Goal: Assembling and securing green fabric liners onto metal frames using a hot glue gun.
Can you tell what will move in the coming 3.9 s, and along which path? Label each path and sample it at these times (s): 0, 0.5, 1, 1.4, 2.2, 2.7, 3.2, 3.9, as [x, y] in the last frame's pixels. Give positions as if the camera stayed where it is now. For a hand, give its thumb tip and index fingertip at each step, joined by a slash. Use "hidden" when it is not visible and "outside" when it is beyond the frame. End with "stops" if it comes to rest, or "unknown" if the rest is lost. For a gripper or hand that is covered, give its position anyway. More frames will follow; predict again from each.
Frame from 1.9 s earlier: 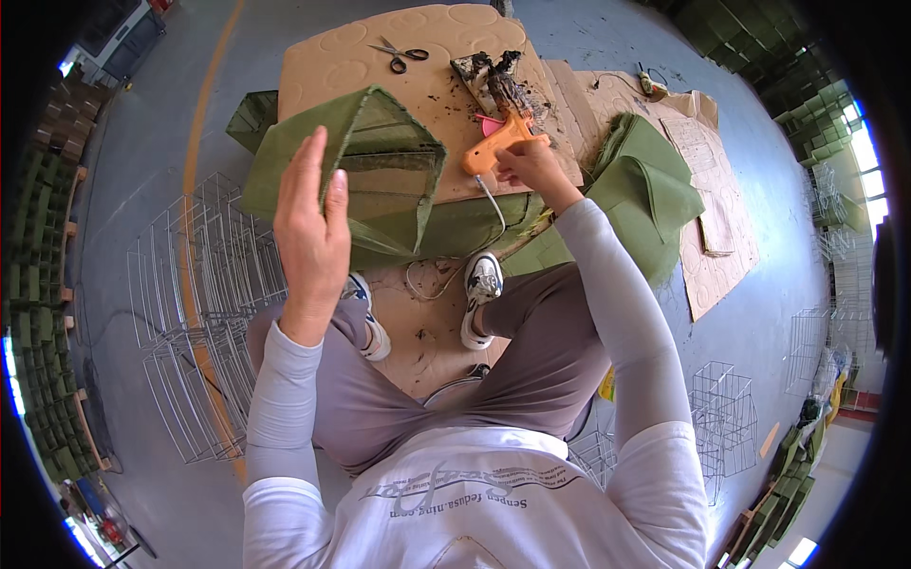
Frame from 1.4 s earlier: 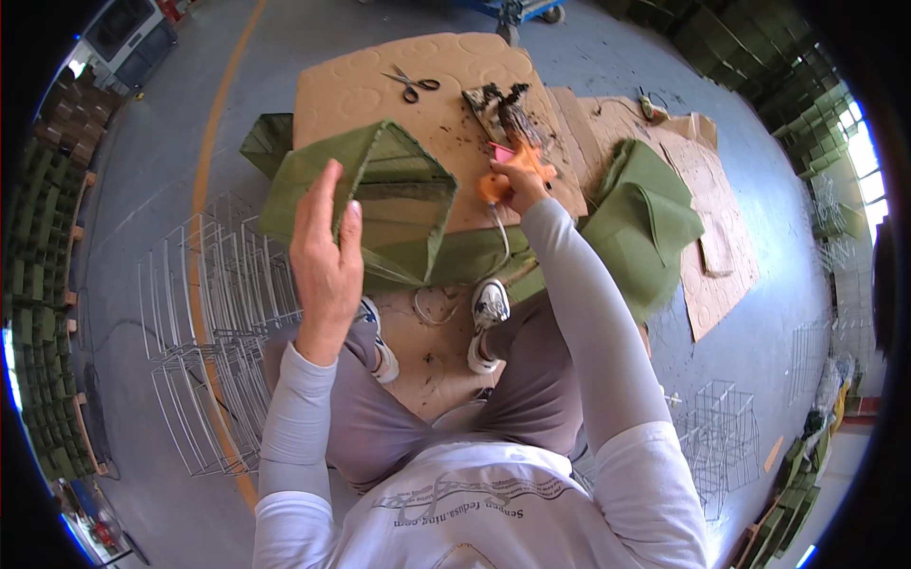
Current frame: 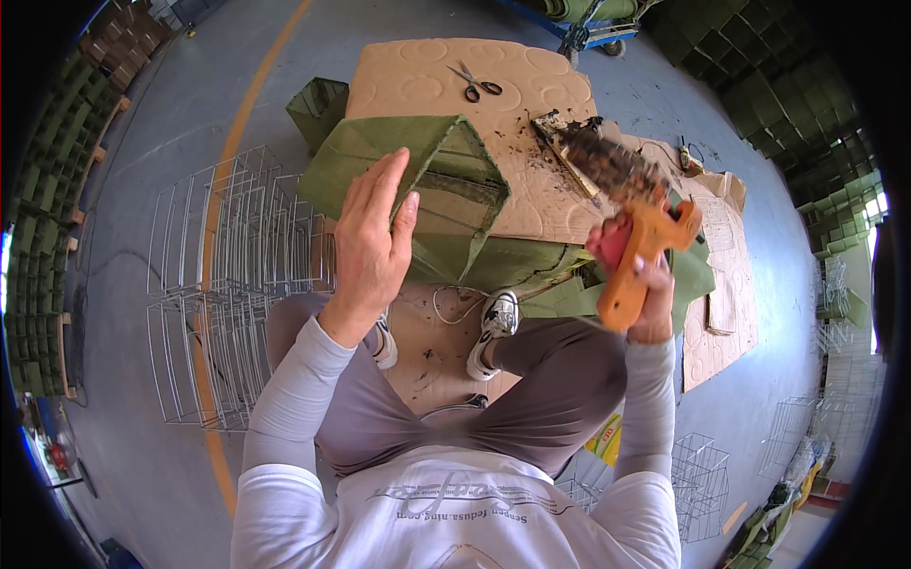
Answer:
orange hot glue gun: [643, 213] [623, 267] [554, 318] [527, 321] [535, 334] [541, 329] [552, 327] [504, 360]
left hand: [413, 193]/[402, 151] [443, 205]/[437, 159] [451, 222]/[450, 173] [454, 233]/[458, 183] [444, 253]/[455, 211] stops
right hand: [633, 265]/[621, 212] [606, 323]/[602, 274] [535, 373]/[537, 334] [512, 373]/[521, 345] [512, 390]/[520, 361] [516, 381]/[531, 354] [524, 381]/[537, 355] [492, 409]/[501, 376]

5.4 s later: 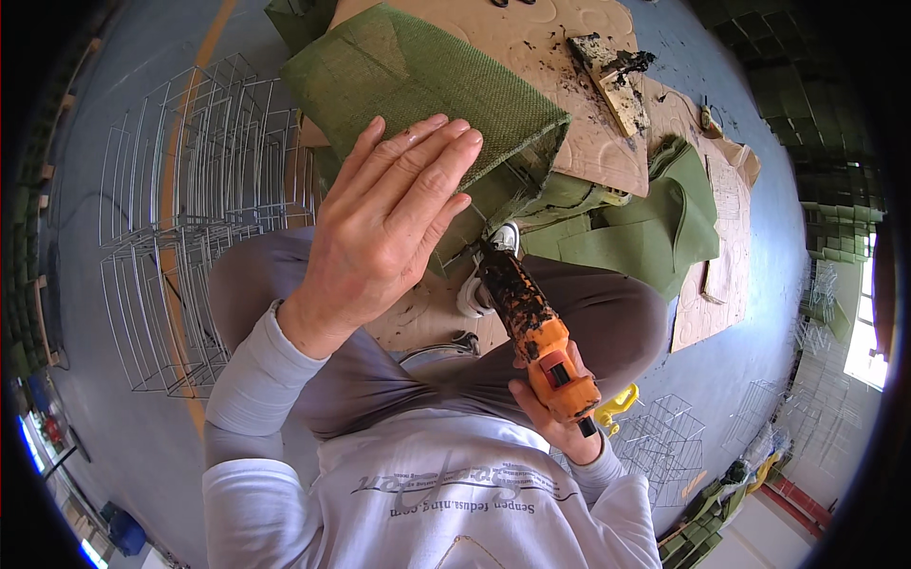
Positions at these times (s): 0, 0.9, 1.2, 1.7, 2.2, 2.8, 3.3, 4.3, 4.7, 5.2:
orange hot glue gun: [535, 330] [486, 366] [480, 368] [484, 367] [475, 373] [476, 374] [470, 377] [460, 384] stops
wire frame basket with green fabric liner: [427, 121] [406, 153] [402, 157] [397, 160] [392, 164] [392, 163] [390, 163] [385, 163] [378, 166] [374, 163]
left hand: [458, 197]/[479, 136] [375, 241]/[370, 180] [347, 262]/[344, 198] unknown
right hand: [508, 389]/[524, 359] [484, 421]/[494, 383] [482, 421]/[491, 384] [480, 421]/[490, 381] [477, 423]/[486, 387] [474, 425]/[483, 384] [472, 428]/[478, 386] [460, 434]/[466, 388] [454, 434]/[462, 389] [455, 429]/[461, 383]

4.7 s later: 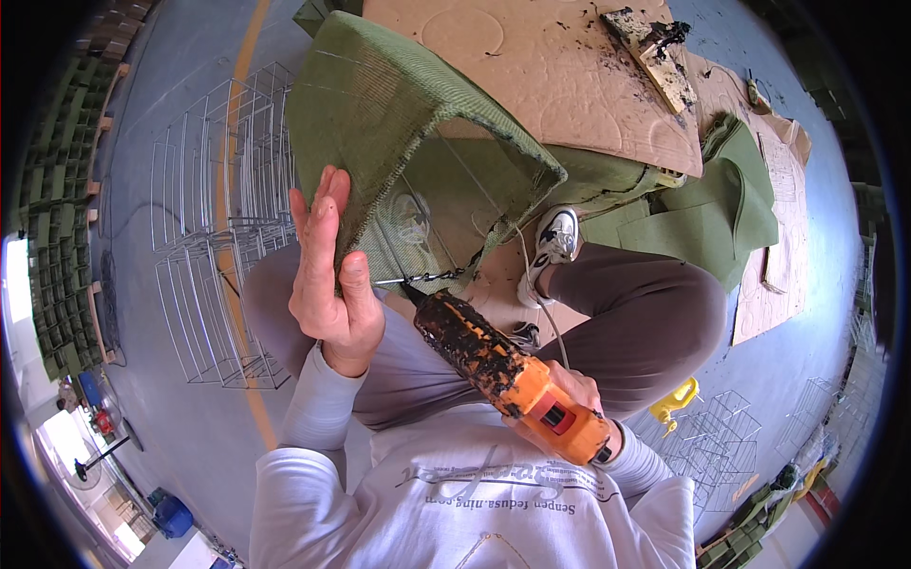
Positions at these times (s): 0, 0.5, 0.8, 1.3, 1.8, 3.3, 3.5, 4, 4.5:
orange hot glue gun: [507, 374] [511, 369] [520, 349] [541, 325] [643, 331] [593, 276] [585, 281] [582, 280] [593, 277]
wire frame basket with green fabric liner: [413, 156] [408, 154] [409, 150] [408, 130] outside [504, 83] stops
left hand: [358, 255]/[322, 187] [343, 248]/[308, 182] [351, 248]/[314, 181] [319, 193]/[295, 134] outside [448, 143]/[461, 61] [443, 143]/[461, 59] [448, 142]/[463, 58] [452, 142]/[462, 56]
right hand: [505, 428]/[514, 381] [506, 422]/[513, 375] [509, 408]/[515, 373] [522, 396]/[529, 373] [589, 396]/[596, 363] [559, 329]/[566, 297] [554, 336]/[561, 303] [549, 338]/[558, 302] [556, 332]/[568, 295]

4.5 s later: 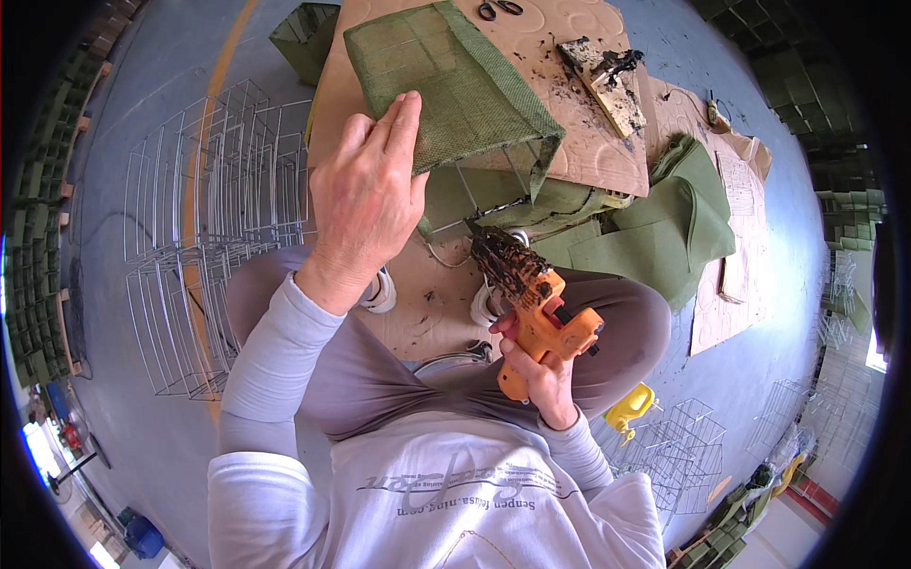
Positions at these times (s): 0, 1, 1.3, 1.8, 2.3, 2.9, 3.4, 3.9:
orange hot glue gun: [535, 293] [519, 299] [521, 297] [506, 303] [489, 310] [464, 315] [460, 313] [454, 314]
wire frame basket with green fabric liner: [453, 115] [453, 114] [454, 114] [456, 115] [452, 122] [437, 121] stops
left hand: [403, 170]/[414, 93] [405, 165]/[415, 89] [404, 165]/[415, 90] [402, 164]/[415, 89] [394, 156]/[399, 85] [350, 147]/[353, 74] [346, 152]/[352, 74] [331, 136]/[336, 67]
right hand: [501, 345]/[511, 311] [490, 351]/[498, 319] [489, 349]/[496, 322] [477, 355]/[485, 329] [460, 363]/[468, 341] [444, 366]/[453, 347] [441, 366]/[451, 342] [441, 369]/[454, 337]

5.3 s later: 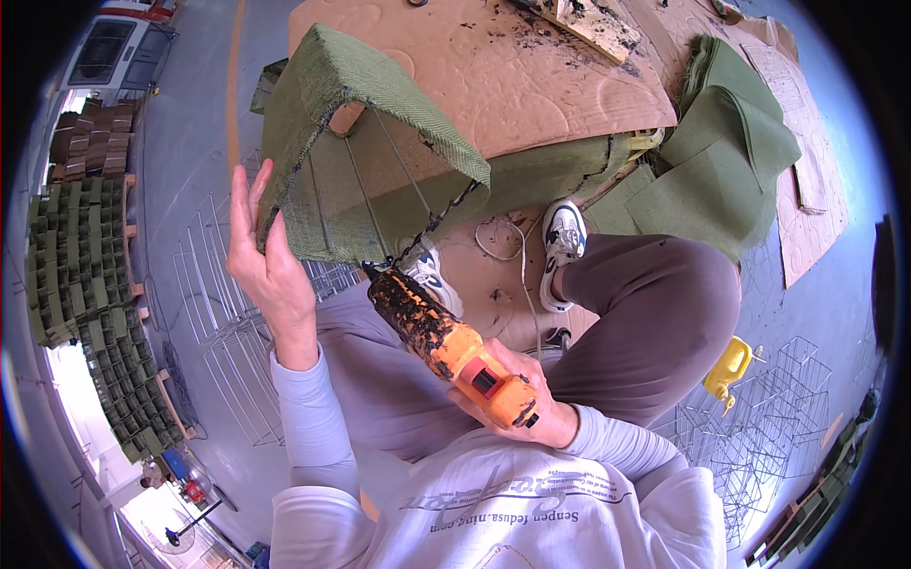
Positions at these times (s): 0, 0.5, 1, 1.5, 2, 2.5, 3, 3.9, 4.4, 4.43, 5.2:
orange hot glue gun: [450, 346] [458, 342] [470, 341] [496, 330] [514, 313] [557, 288] [551, 279] [566, 284] [572, 279] [573, 279] [591, 262]
right hand: [453, 401]/[457, 367] [456, 397]/[462, 360] [463, 396]/[468, 362] [482, 391]/[486, 359] [494, 378]/[500, 357] [524, 352]/[530, 337] [523, 343]/[530, 324] [534, 348]/[542, 329] [541, 341]/[550, 321] unknown

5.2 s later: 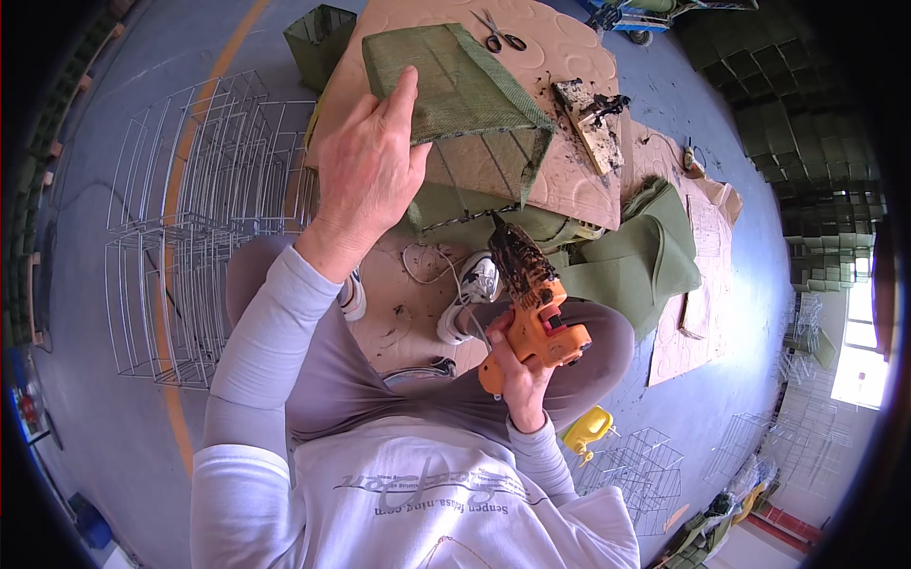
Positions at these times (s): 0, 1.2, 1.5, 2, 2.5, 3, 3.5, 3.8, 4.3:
orange hot glue gun: [538, 294] [648, 195] [657, 198] [699, 224] [679, 194] [680, 179] [680, 187] [683, 203] [679, 213]
wire frame basket with green fabric liner: [460, 122] [471, 69] [476, 60] [474, 78] [468, 83] stops
left hand: [412, 142]/[410, 70] [425, 3]/[414, 12] outside [519, 2]/[512, 13] [528, 12]/[521, 26] [527, 14]/[520, 26] [537, 19]/[529, 34] [538, 21]/[530, 35] [543, 23]/[532, 40]
right hand: [491, 337]/[511, 313] [670, 211]/[655, 189] [673, 206]/[659, 184] [671, 271]/[685, 220] [648, 226]/[660, 200] [649, 210]/[661, 189] [651, 218]/[662, 203] [656, 237]/[666, 218] [654, 251]/[664, 232]

